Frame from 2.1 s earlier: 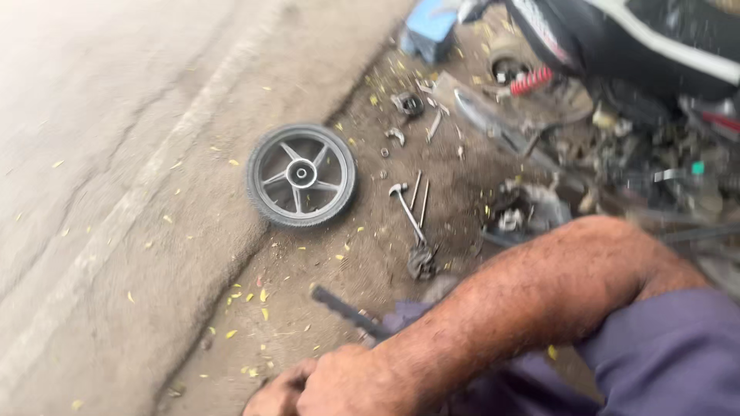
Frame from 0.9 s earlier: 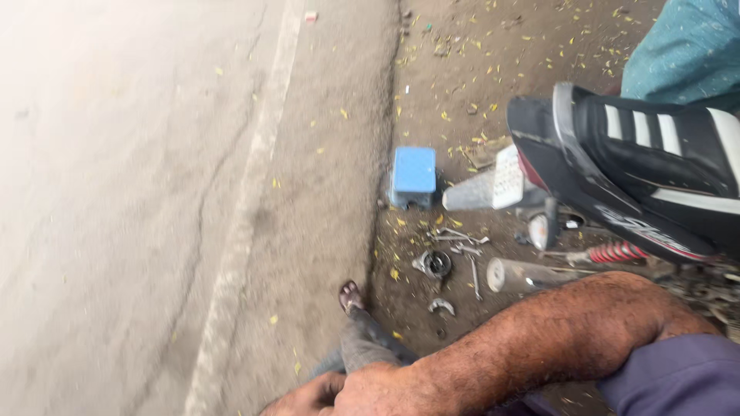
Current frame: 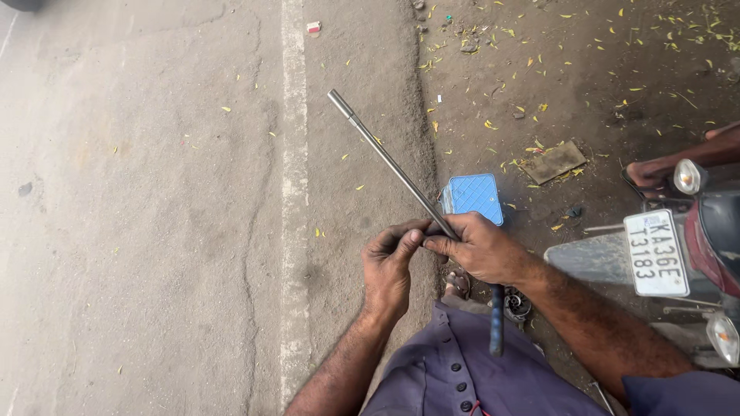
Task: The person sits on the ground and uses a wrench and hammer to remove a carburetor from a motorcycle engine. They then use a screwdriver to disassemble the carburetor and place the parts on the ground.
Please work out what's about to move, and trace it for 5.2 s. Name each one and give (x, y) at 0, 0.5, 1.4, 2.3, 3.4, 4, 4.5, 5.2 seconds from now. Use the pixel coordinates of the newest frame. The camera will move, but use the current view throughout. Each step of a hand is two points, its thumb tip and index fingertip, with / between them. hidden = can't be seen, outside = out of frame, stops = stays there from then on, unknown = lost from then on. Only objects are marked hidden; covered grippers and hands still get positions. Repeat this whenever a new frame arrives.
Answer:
T-handle socket wrench with blue grip: (414, 191) (413, 222) hidden hidden (586, 389) outside outside outside
blue plastic stool: (473, 201) (473, 201) (462, 244) (415, 277) outside outside outside outside
left hand: (416, 232)/(420, 223) (385, 186)/(398, 208) (432, 212)/(430, 226) (415, 175)/(405, 195) (615, 413)/(580, 396) outside outside outside
right hand: (425, 242)/(417, 238) (437, 242)/(433, 221) (480, 273)/(468, 268) (418, 302)/(424, 324) outside outside outside outside

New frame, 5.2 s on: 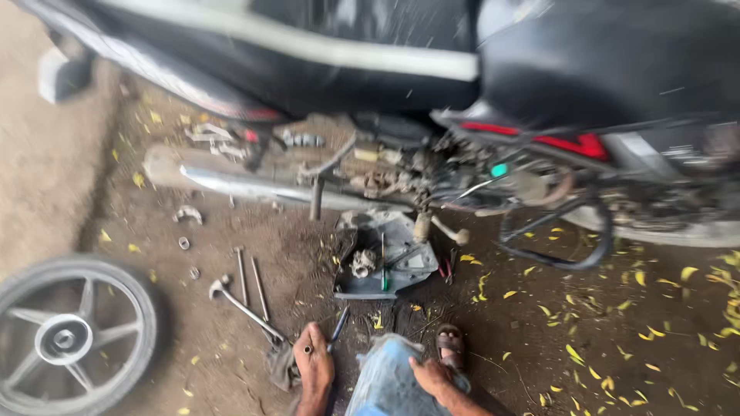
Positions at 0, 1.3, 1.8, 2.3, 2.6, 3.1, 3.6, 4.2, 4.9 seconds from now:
T-handle socket wrench with blue grip: (317, 347) (372, 326) (426, 352) (440, 346) (433, 305) (448, 308) (454, 311) (484, 334) (480, 326)
blue plastic stool: (393, 381) outside hidden hidden hidden hidden hidden hidden hidden
metal carburetor: (364, 263) (364, 263) (364, 263) (364, 263) (364, 263) (356, 279) (363, 271) (375, 236) (392, 230)
left hand: (313, 324)/(322, 342) (274, 335)/(274, 319) (299, 328)/(302, 322) (340, 300)/(341, 293) (331, 278)/(340, 265) (361, 277)/(337, 300) (363, 289)/(353, 277) (388, 283)/(367, 250) (408, 268)/(405, 250)
right hand: (406, 352)/(427, 362) (409, 328)/(410, 327) (475, 356)/(470, 353) (481, 360)/(472, 350) (485, 340)/(476, 341) (503, 358)/(489, 346) (512, 364)/(502, 362) (543, 398)/(534, 403) (525, 378)/(518, 364)

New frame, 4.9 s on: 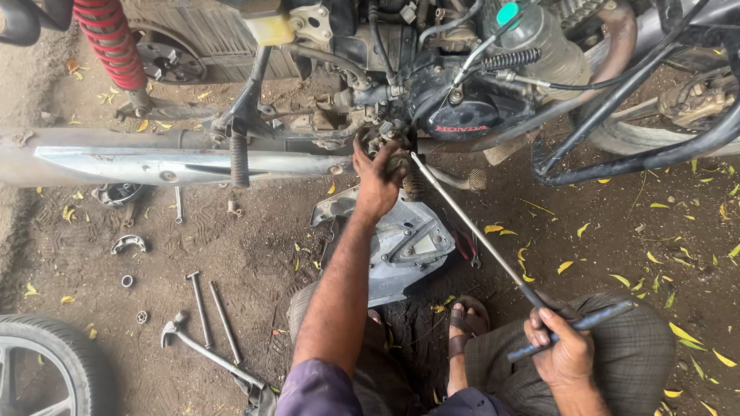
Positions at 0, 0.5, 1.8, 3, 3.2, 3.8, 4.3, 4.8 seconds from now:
T-handle socket wrench with blue grip: (491, 250) (488, 240) (488, 236) (512, 214) (511, 212) (504, 215) (519, 206) (525, 233)
metal carburetor: (386, 147) (386, 130) (385, 122) (388, 113) (389, 112) (394, 109) (398, 110) (402, 115)
left hand: (406, 170)/(403, 144) (410, 151)/(396, 134) (418, 147)/(402, 126) (416, 139)/(405, 121) (417, 137)/(405, 117) (418, 137)/(405, 113) (424, 137)/(409, 116) (417, 141)/(409, 122)
right hand: (548, 312)/(538, 295) (541, 304)/(533, 287) (538, 294)/(536, 277) (567, 262)/(570, 241) (565, 262)/(568, 236) (541, 267)/(540, 237) (562, 261)/(561, 233) (564, 303)/(566, 272)

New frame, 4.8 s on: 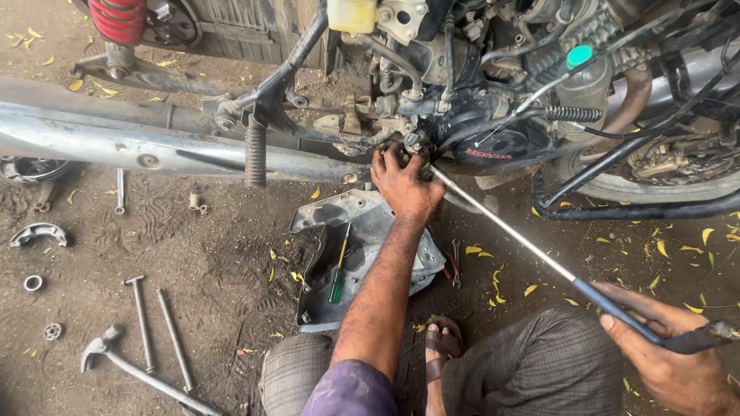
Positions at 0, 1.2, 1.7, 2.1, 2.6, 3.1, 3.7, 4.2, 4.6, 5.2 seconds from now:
T-handle socket wrench with blue grip: (550, 262) (561, 258) (568, 273) (552, 258) (568, 260) (544, 261) (523, 294) (517, 291) (520, 288) (536, 291)
metal carburetor: (410, 150) (414, 150) (412, 151) (411, 154) (406, 148) (410, 160) (413, 172) (412, 172) (413, 172) (416, 176)
left hand: (431, 176)/(422, 158) (442, 169)/(428, 160) (446, 172)/(430, 158) (435, 181)/(424, 163) (431, 176)/(419, 161) (430, 203)/(419, 159) (418, 214)/(416, 157) stops
right hand: (605, 331)/(597, 299) (620, 315)/(611, 275) (630, 331)/(623, 290) (631, 333)/(590, 278) (632, 316)/(621, 276) (603, 319)/(592, 290) (575, 353)/(564, 325) (570, 349)/(559, 320) (575, 344)/(565, 315) (600, 337)/(583, 317)

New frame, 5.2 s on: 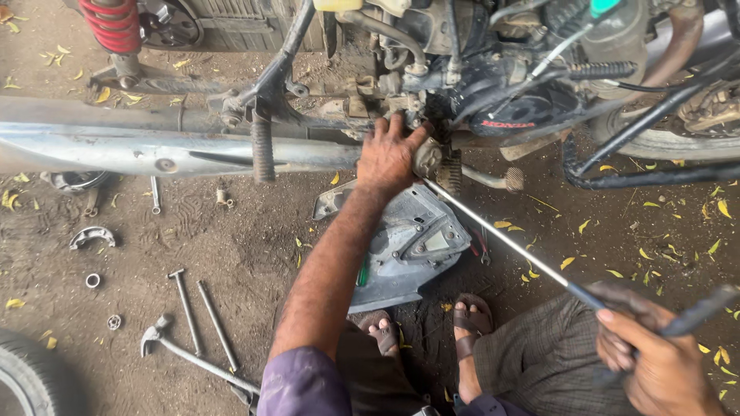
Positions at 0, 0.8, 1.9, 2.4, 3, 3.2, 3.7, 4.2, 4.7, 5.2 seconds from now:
T-handle socket wrench with blue grip: (541, 267) (538, 266) (489, 281) (490, 283) (492, 263) (526, 263) (555, 188) (502, 173) (493, 176) (524, 174)
metal carburetor: (421, 146) (419, 139) (414, 144) (413, 148) (403, 159) (400, 170) (421, 231) (418, 233) (420, 231) (416, 227)
left hand: (420, 184)/(433, 126) (399, 160)/(425, 120) (400, 176)/(430, 131) (395, 184)/(428, 136) (402, 187)/(415, 145) (402, 206)/(404, 157) (448, 257)/(408, 217) (448, 258)/(414, 222) (450, 256)/(414, 219) (448, 253)/(408, 213)
right hand: (604, 317)/(589, 295) (608, 320)/(587, 296) (534, 343)/(528, 318) (543, 353)/(533, 322) (539, 316)/(536, 287) (585, 295)/(586, 268) (670, 55)/(626, 82) (540, 73)/(501, 87) (538, 70)/(501, 90) (634, 89)/(575, 93)

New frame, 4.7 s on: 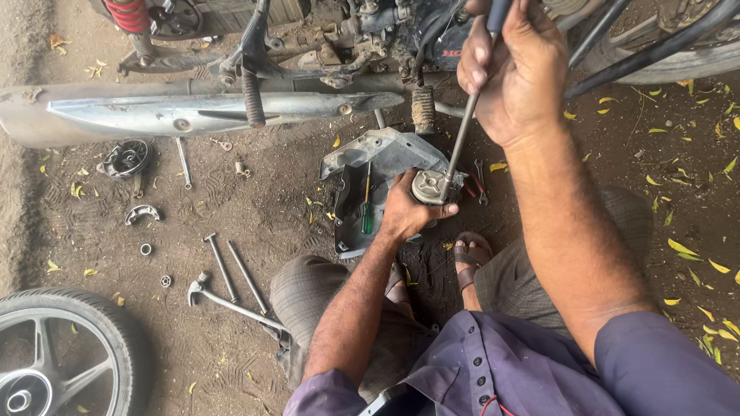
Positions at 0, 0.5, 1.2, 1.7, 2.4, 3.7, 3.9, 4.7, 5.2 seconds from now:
T-handle socket wrench with blue grip: (472, 104) (513, 108) (574, 162) (475, 249) (480, 262) stops
metal carburetor: (430, 187) (426, 184) (361, 148) (357, 121) (378, 96) (411, 76) (412, 76) (409, 81) (402, 82)
small steel spanner: (481, 181) (481, 181) (481, 181) (481, 181) (490, 147) (382, 82) (388, 82) (386, 85) (423, 92)
left hand: (457, 212)/(426, 177) (455, 208)/(420, 171) (375, 149)/(355, 135) (334, 114)/(351, 97) (352, 91)/(359, 77) (381, 57)/(402, 61) (381, 56)/(403, 60) (404, 76)/(402, 84) (399, 88)/(388, 67)
right hand: outside/(491, 20) (632, 8)/(571, 20) (641, 113)/(612, 124) (438, 262)/(432, 259) (475, 196)/(483, 202) (410, 103)/(416, 98) (413, 99)/(419, 94) (412, 102)/(420, 98) (429, 119)/(443, 107)

